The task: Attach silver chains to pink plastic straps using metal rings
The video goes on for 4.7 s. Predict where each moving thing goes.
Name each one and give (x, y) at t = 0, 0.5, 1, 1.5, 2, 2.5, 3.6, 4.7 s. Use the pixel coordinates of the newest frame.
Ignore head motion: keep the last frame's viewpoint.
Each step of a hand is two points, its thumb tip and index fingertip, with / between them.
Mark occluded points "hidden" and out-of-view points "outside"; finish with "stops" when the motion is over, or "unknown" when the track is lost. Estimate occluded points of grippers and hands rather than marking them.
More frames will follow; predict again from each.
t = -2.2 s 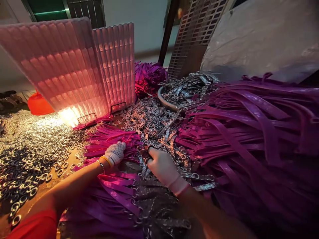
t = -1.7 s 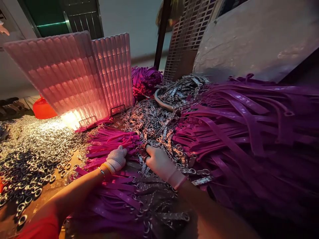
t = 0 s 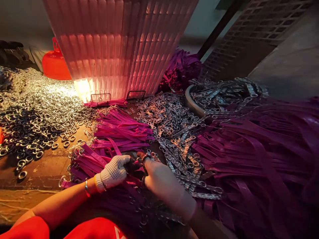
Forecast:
pink plastic strap: (114, 147) (113, 149) (120, 162) hidden hidden hidden hidden hidden
pink plastic strap: hidden hidden hidden hidden hidden hidden (131, 123) (124, 137)
silver chain piece: (140, 163) (141, 167) (153, 178) hidden hidden hidden hidden hidden
silver chain piece: hidden hidden hidden (150, 165) (143, 168) (142, 170) (150, 157) (145, 162)
left hand: (131, 168)/(138, 169) (128, 168)/(130, 171) (108, 164)/(108, 157) (137, 159)/(136, 152) (143, 166)/(141, 162) (145, 167)/(146, 161) (142, 144)/(143, 139) (146, 155)/(138, 160)
right hand: (152, 174)/(143, 168) (148, 177)/(146, 175) (156, 184)/(148, 175) (156, 182)/(145, 177) (147, 174)/(145, 179) (152, 177)/(146, 176) (154, 168)/(147, 165) (153, 173)/(144, 166)

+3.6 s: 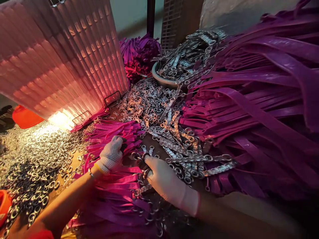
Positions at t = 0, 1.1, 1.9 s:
pink plastic strap: (111, 136) (104, 156) (109, 163)
silver chain piece: (141, 161) (136, 169) (138, 177)
left hand: (129, 150)/(129, 145) (128, 165)/(127, 171) (130, 181)/(133, 186)
right hand: (149, 171)/(142, 171) (146, 178)/(137, 174) (148, 186)/(140, 180)

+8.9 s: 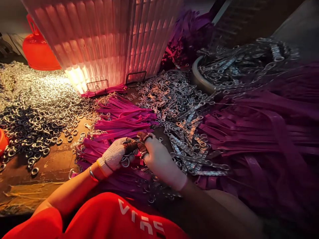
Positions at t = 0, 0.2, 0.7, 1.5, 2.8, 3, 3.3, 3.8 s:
pink plastic strap: hidden hidden hidden hidden (123, 134) (121, 133) (119, 144) (119, 147)
silver chain piece: hidden hidden hidden (145, 147) (137, 154) (139, 155) (154, 157) (166, 161)
handful of metal rings: (126, 160) (125, 159) (126, 153) hidden hidden hidden hidden hidden
left hand: (138, 143)/(136, 149) (138, 145)/(136, 151) (134, 141)/(136, 141) (141, 144)/(145, 141) (130, 156)/(131, 161) (122, 152)/(127, 155) (96, 133)/(101, 129) (114, 179)/(123, 174)
right hand: (145, 152)/(136, 141) (143, 154)/(141, 151) (148, 143)/(146, 144) (146, 148)/(140, 148) (140, 157)/(140, 155) (144, 159)/(143, 157) (161, 158)/(159, 156) (180, 142)/(177, 144)

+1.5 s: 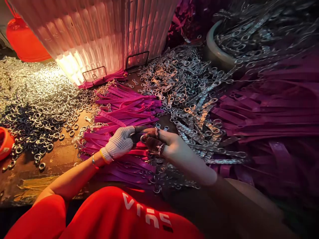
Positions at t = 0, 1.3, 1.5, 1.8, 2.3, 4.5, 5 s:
pink plastic strap: hidden (124, 125) (122, 125) (121, 136) (121, 139) hidden hidden
silver chain piece: (148, 138) (140, 145) (143, 146) (158, 147) (172, 151) hidden hidden
left hand: (142, 136)/(148, 132) (133, 147)/(133, 153) (124, 144)/(129, 147) (94, 127)/(99, 122) (117, 171)/(126, 166) unknown
right hand: (148, 140)/(142, 139) (143, 149)/(143, 146) (147, 150)/(146, 148) (165, 148)/(164, 146) (187, 130)/(184, 132) unknown

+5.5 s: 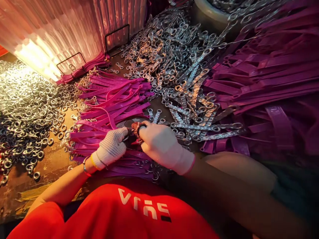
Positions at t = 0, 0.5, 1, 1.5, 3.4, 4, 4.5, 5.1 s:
pink plastic strap: (111, 121) (110, 121) (114, 130) (108, 129) hidden hidden hidden hidden
pink plastic strap: hidden hidden hidden hidden (115, 93) (105, 118) (107, 121) (110, 126)
silver chain piece: (137, 131) (133, 137) (156, 130) (162, 132) hidden hidden hidden hidden
silver chain piece: hidden hidden hidden hidden (149, 120) (134, 130) (135, 131) (155, 128)
handful of metal rings: hidden hidden hidden hidden hidden (118, 149) (119, 155) (122, 159)
left hand: (132, 138)/(130, 141) (129, 140)/(126, 145) (87, 131)/(91, 125) (122, 154)/(129, 151) (129, 104)/(132, 106) (126, 133)/(125, 139) (126, 140)/(125, 145) (127, 140)/(131, 136)
right hand: (144, 135)/(141, 136) (137, 140)/(136, 138) (160, 127)/(159, 125) (173, 110)/(167, 108) (158, 130)/(144, 125) (143, 137)/(137, 137) (140, 139)/(135, 134) (161, 127)/(160, 126)

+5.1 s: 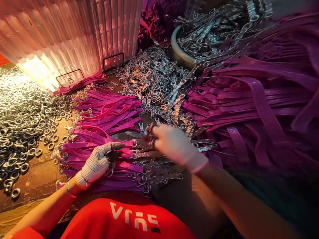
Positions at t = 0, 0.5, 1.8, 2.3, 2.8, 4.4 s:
pink plastic strap: hidden hidden hidden (110, 118) (111, 124) (105, 128)
silver chain piece: hidden hidden (133, 152) (150, 128) (132, 145) (143, 132)
handful of metal rings: (116, 172) (119, 176) (115, 165) (115, 162) (114, 160) hidden
left hand: (121, 153)/(125, 149) (136, 161)/(141, 151) (127, 144)/(125, 150) (129, 127)/(129, 127) (129, 143)/(124, 149) (125, 137)/(124, 138)

